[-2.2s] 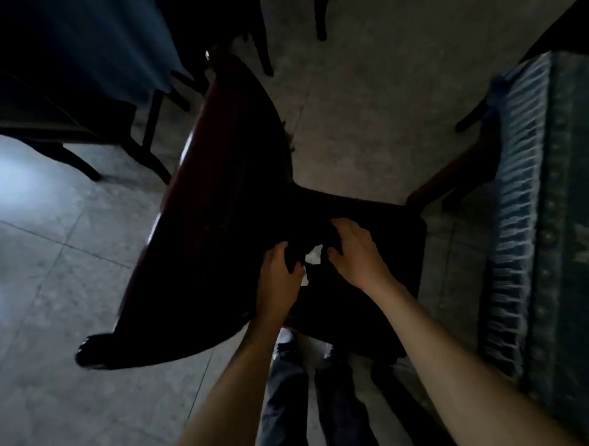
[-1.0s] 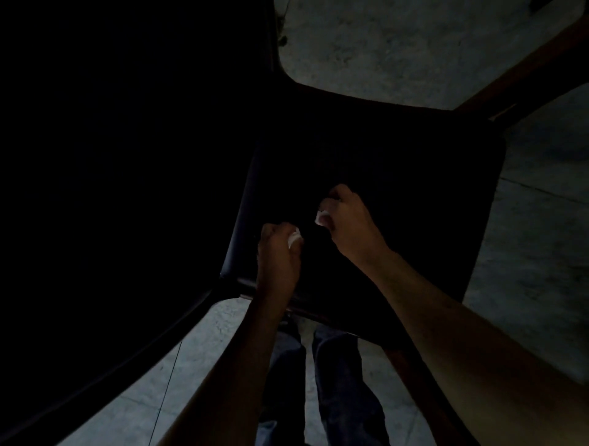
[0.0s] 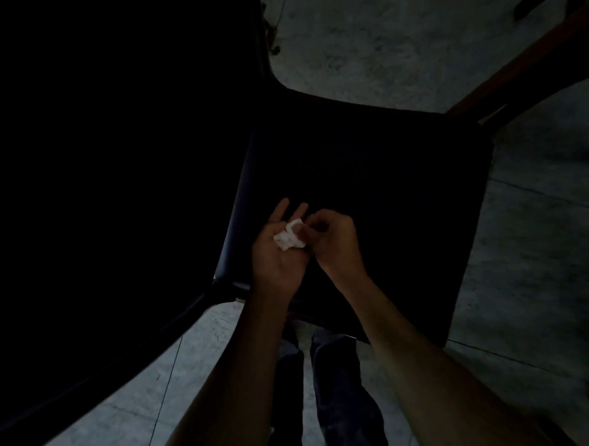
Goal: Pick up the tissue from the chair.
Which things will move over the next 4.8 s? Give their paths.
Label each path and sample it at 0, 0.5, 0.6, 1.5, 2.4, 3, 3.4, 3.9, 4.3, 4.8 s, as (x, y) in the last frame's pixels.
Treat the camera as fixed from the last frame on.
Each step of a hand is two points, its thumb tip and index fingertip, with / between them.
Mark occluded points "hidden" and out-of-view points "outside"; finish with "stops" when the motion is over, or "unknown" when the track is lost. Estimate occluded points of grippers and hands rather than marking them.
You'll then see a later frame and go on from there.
crumpled white tissue: (284, 240) (278, 225) (279, 227) hidden hidden hidden hidden hidden hidden hidden
left hand: (289, 224)/(293, 205) (295, 214)/(302, 210) (294, 216)/(300, 216) unknown
right hand: (296, 226)/(303, 233) (296, 249)/(292, 237) (313, 241)/(310, 233) unknown

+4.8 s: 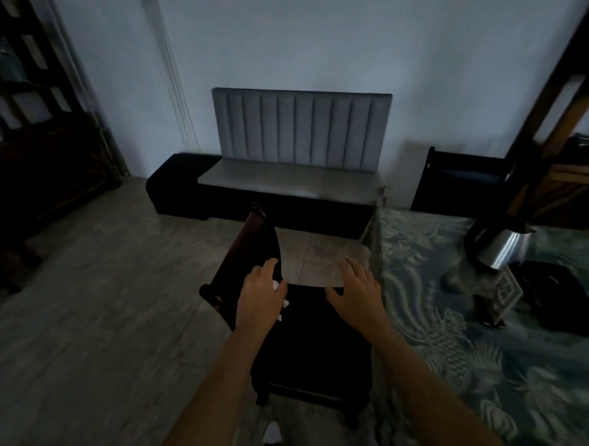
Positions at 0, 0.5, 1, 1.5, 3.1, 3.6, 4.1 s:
crumpled white tissue: (275, 285) (276, 228) (276, 285) (276, 328) (284, 323) stops
crumpled white tissue: (285, 303) (285, 303) (285, 303) (285, 303) (285, 303) (283, 299) (294, 312)
left hand: (285, 277)/(275, 259) (283, 223)/(278, 216) (287, 277)/(281, 274) (281, 321)/(275, 320) (279, 314)/(286, 314) (283, 308)/(291, 315) (284, 315)/(286, 314)
right hand: (326, 288)/(337, 263) (309, 231)/(321, 217) (295, 273)/(302, 261) (280, 311)/(280, 306) (287, 328)/(288, 328) (283, 299)/(280, 293) (291, 310)/(292, 309)

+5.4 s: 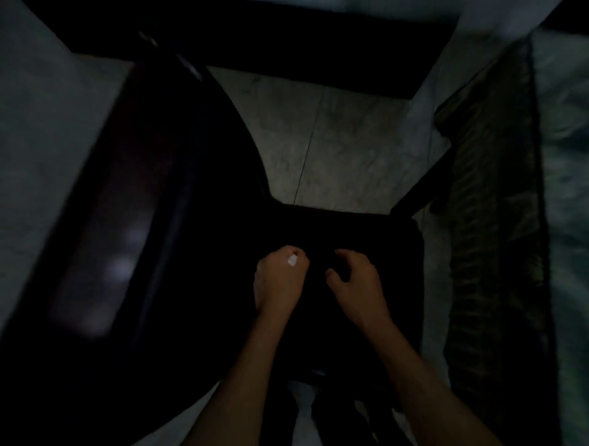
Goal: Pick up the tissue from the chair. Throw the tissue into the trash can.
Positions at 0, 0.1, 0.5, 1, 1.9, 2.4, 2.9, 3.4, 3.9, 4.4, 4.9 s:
crumpled white tissue: (293, 260) (292, 249) (252, 135) outside outside outside outside outside outside outside outside
left hand: (299, 255)/(301, 269) (300, 244)/(300, 262) (265, 116)/(243, 161) unknown
right hand: (327, 271)/(335, 252) (332, 255)/(343, 232) (341, 138)/(366, 71) outside outside outside outside outside outside outside outside

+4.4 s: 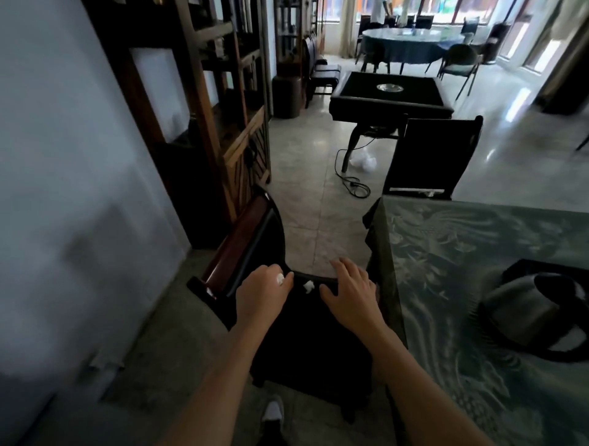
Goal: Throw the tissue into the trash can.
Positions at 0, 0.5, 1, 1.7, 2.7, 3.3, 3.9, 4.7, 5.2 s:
crumpled white tissue: (280, 279) (288, 219) (291, 247) (283, 289) (287, 306) (271, 318) (266, 341) (279, 318) (286, 300)
crumpled white tissue: (308, 286) (308, 286) (308, 286) (306, 285) (288, 296) hidden hidden hidden hidden
crumpled white tissue: (266, 320) (266, 320) (266, 320) (266, 320) (266, 320) (266, 320) (263, 323) (288, 307) hidden
left hand: (291, 272)/(277, 284) (294, 213)/(287, 222) (296, 242)/(293, 244) (289, 285)/(291, 286) (285, 294)/(290, 291) (277, 313)/(279, 312) (266, 345)/(270, 342) (281, 304)/(281, 306) (293, 294)/(293, 293)
right hand: (320, 284)/(332, 260) (309, 226)/(321, 212) (308, 254)/(317, 246) (306, 288)/(306, 280) (288, 301)/(289, 300) (285, 319)/(280, 318) (263, 320)/(264, 314) (287, 303)/(292, 303) (294, 296)/(291, 298)

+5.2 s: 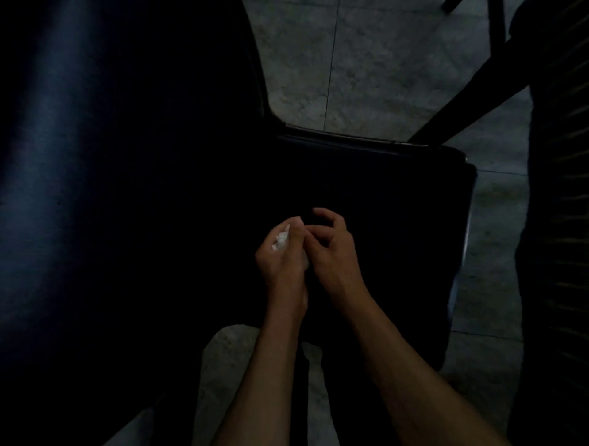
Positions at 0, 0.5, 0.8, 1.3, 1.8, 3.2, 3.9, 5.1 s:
crumpled white tissue: (282, 240) (286, 197) (192, 48) hidden hidden hidden hidden outside
left hand: (299, 223)/(299, 219) (298, 171)/(301, 209) outside/(179, 90) unknown
right hand: (301, 228)/(294, 230) (341, 183)/(347, 166) (356, 60)/outside unknown

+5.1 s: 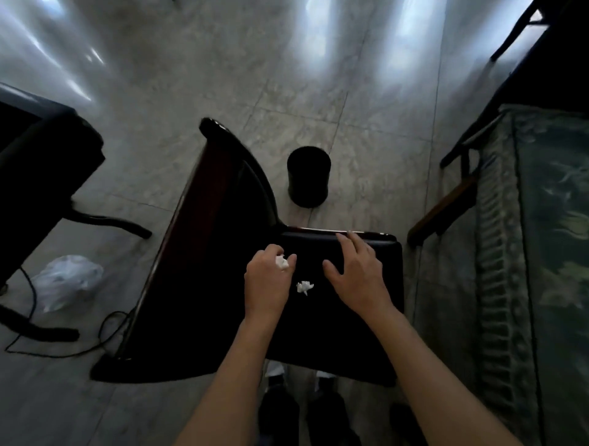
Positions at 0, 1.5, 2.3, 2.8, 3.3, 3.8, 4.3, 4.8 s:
crumpled white tissue: (282, 262) (287, 299) (279, 303) (273, 305) (282, 298) (293, 293) (286, 290) (308, 262)
twisted white tissue: (277, 270) (277, 270) (277, 270) (271, 272) (300, 279) hidden hidden hidden
left hand: (293, 253)/(282, 251) (289, 287)/(290, 280) (286, 298)/(285, 293) (279, 300)/(275, 298) (267, 282)/(283, 284) (288, 280)/(297, 280) (298, 286)/(296, 286) (312, 263)/(315, 259)
right hand: (325, 261)/(340, 234) (296, 288)/(299, 289) (288, 270)/(290, 258) (272, 276)/(275, 267) (301, 278)/(299, 276) (294, 294)/(294, 293) (297, 305)/(292, 298) (326, 276)/(336, 257)

